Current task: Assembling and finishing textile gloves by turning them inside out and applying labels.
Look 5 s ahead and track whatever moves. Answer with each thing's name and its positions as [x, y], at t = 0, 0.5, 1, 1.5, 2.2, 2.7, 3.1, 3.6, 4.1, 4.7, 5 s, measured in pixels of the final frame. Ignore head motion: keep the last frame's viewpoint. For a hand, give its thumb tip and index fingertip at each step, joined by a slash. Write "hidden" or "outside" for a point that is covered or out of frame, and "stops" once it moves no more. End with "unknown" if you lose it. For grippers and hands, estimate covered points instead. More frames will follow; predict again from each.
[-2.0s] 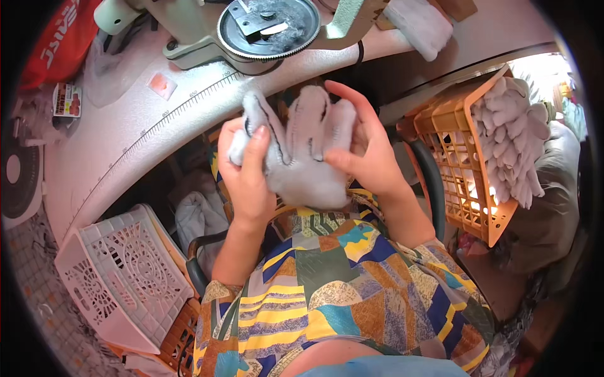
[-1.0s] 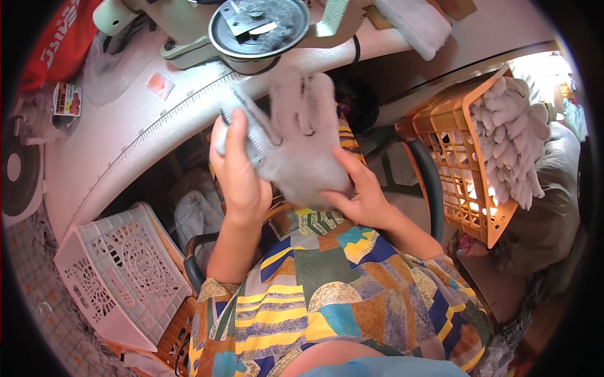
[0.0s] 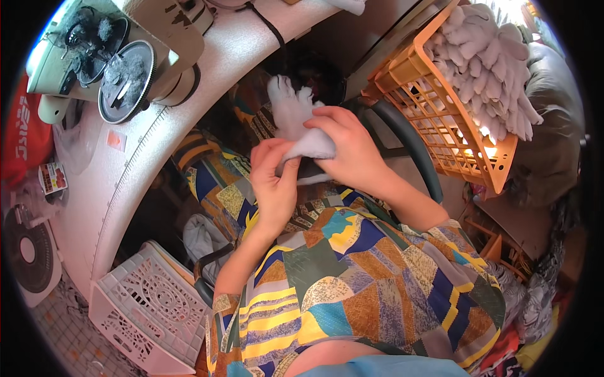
white fleece glove with dark lining: [302, 132] [301, 128] [285, 108] [286, 166] [267, 145] [297, 132] [263, 145] [298, 129] [282, 148] [268, 159] [285, 134]
left hand: [296, 154]/[295, 148] [346, 182]/[329, 163] [270, 129]/[265, 109] [232, 164]/[260, 137] [258, 156]/[230, 165] [308, 163]/[288, 173] [254, 130]/[232, 116] [304, 159]/[291, 154] [288, 168]/[279, 153] [256, 153]/[250, 125] [282, 162]/[275, 154]
right hand: [317, 153]/[312, 123] [324, 115]/[331, 112] [306, 115]/[305, 92] [307, 153]/[291, 125] [281, 141]/[295, 116] [281, 85]/[320, 47] [287, 174]/[240, 97] [281, 102]/[281, 81] [267, 127]/[263, 116] [276, 178]/[237, 109] [275, 122]/[275, 85]

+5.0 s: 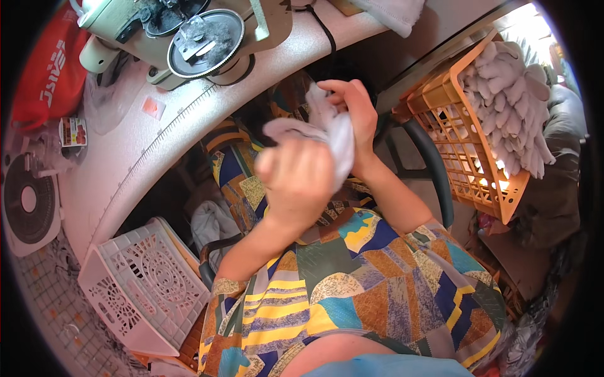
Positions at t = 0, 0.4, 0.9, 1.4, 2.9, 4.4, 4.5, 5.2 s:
white fleece glove with dark lining: [326, 134] [321, 147] [331, 145] [324, 144] [340, 145] [326, 140] [341, 136] [322, 130]
left hand: [318, 159]/[315, 150] [313, 158]/[309, 133] [336, 175]/[326, 153] [304, 137]/[298, 119] [332, 159]/[329, 148] [296, 140]/[297, 121] [320, 155]/[328, 141] [333, 151]/[322, 146]
right hand: [316, 122]/[324, 87] [317, 135]/[311, 107] [315, 130]/[323, 113] [312, 129]/[326, 122] [322, 126]/[329, 90] [317, 132]/[316, 96] [316, 115]/[328, 89] [324, 140]/[334, 131]

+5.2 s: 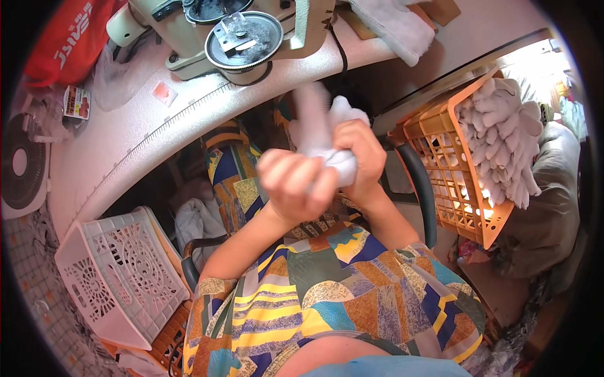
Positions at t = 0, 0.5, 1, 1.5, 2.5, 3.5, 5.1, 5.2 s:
white fleece glove with dark lining: [326, 141] [314, 144] [311, 163] [328, 137] [350, 126] [305, 148] [301, 144] [308, 144]
left hand: [333, 163]/[325, 156] [299, 149]/[296, 137] [313, 144]/[313, 129] [314, 155]/[311, 147] [363, 189]/[362, 185] [208, 122]/[195, 119] [328, 176]/[326, 161] [309, 165]/[310, 147]
right hand: [325, 151]/[336, 144] [304, 149]/[309, 106] [323, 157]/[317, 84] [330, 122]/[343, 95] [339, 99]/[319, 73] [296, 140]/[271, 124] [369, 144]/[373, 140] [354, 167]/[358, 160]

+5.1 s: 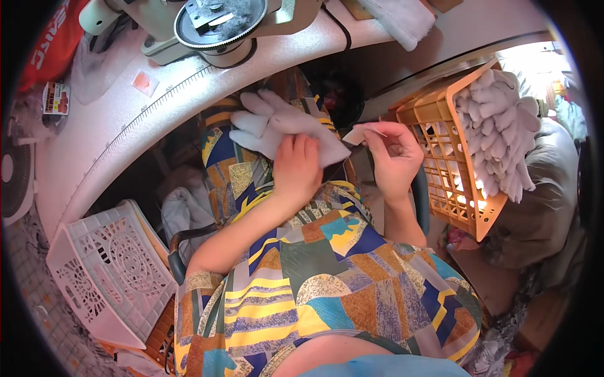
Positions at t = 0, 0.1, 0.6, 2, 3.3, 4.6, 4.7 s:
white fleece glove with dark lining: [291, 130] [298, 130] [279, 114] [232, 113] [280, 15] [479, 155] hidden
left hand: [319, 163]/[317, 148] [299, 152]/[300, 133] [258, 139]/[254, 120] [215, 73]/[211, 72] [191, 49]/[193, 48] [267, 130]/[268, 132] [265, 134]/[265, 137]
right hand: [364, 132]/[368, 128] [347, 156]/[352, 149] [295, 101]/[298, 91] [277, 64]/[275, 54] outside [476, 162]/[470, 159] [447, 171]/[441, 166]

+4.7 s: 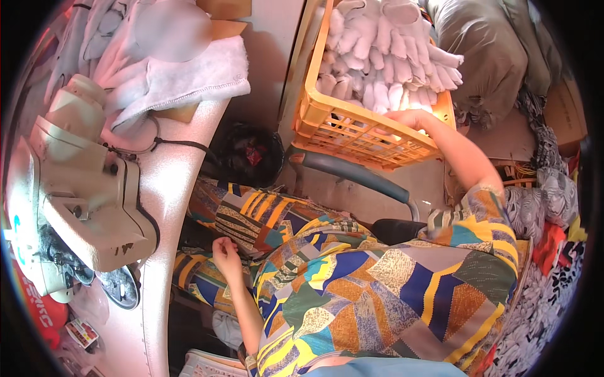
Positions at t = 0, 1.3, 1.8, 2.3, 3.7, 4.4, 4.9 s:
white fleece glove with dark lining: [179, 79] [153, 85] [238, 80] [226, 220] [251, 217] [242, 213] [235, 214]
left hand: [225, 237]/[228, 238] [229, 236]/[230, 237] [236, 237]/[229, 233] [212, 227]/[172, 203] [261, 237]/[260, 236] [259, 239]/[249, 221] [239, 216]/[215, 230]
right hand: [376, 126]/[369, 125] [183, 91]/[169, 66] [247, 4]/[234, 4] [255, 187]/[226, 170] [268, 226]/[253, 199] [261, 203]/[249, 193] [250, 202]/[259, 191]

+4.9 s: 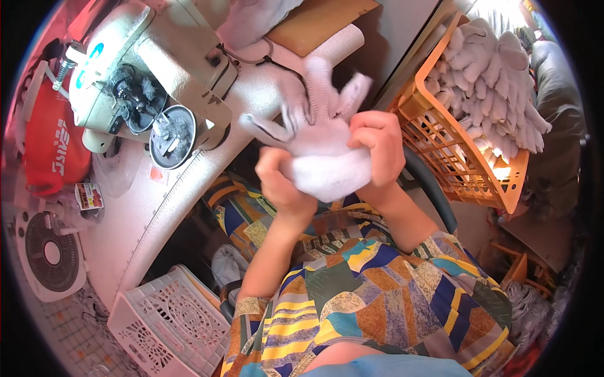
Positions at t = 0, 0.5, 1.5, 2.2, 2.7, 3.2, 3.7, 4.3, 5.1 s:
white fleece glove with dark lining: [321, 143] [341, 136] [305, 170] [324, 160] [307, 160] [348, 154] [309, 167] [294, 193] [307, 190]
left hand: [316, 153]/[290, 153] [333, 159]/[321, 156] [291, 174]/[261, 172] [325, 184]/[317, 186] [301, 152]/[284, 137] [341, 185]/[331, 180] [320, 176]/[306, 164] [271, 186]/[268, 170] [307, 205]/[293, 188]
right hand: [337, 143]/[353, 134] [357, 118]/[364, 95] [319, 184]/[323, 136] [312, 124]/[327, 97] [315, 188]/[286, 113] [340, 117]/[338, 106] [307, 152]/[301, 145] [291, 214]/[260, 155] [290, 178]/[276, 161]

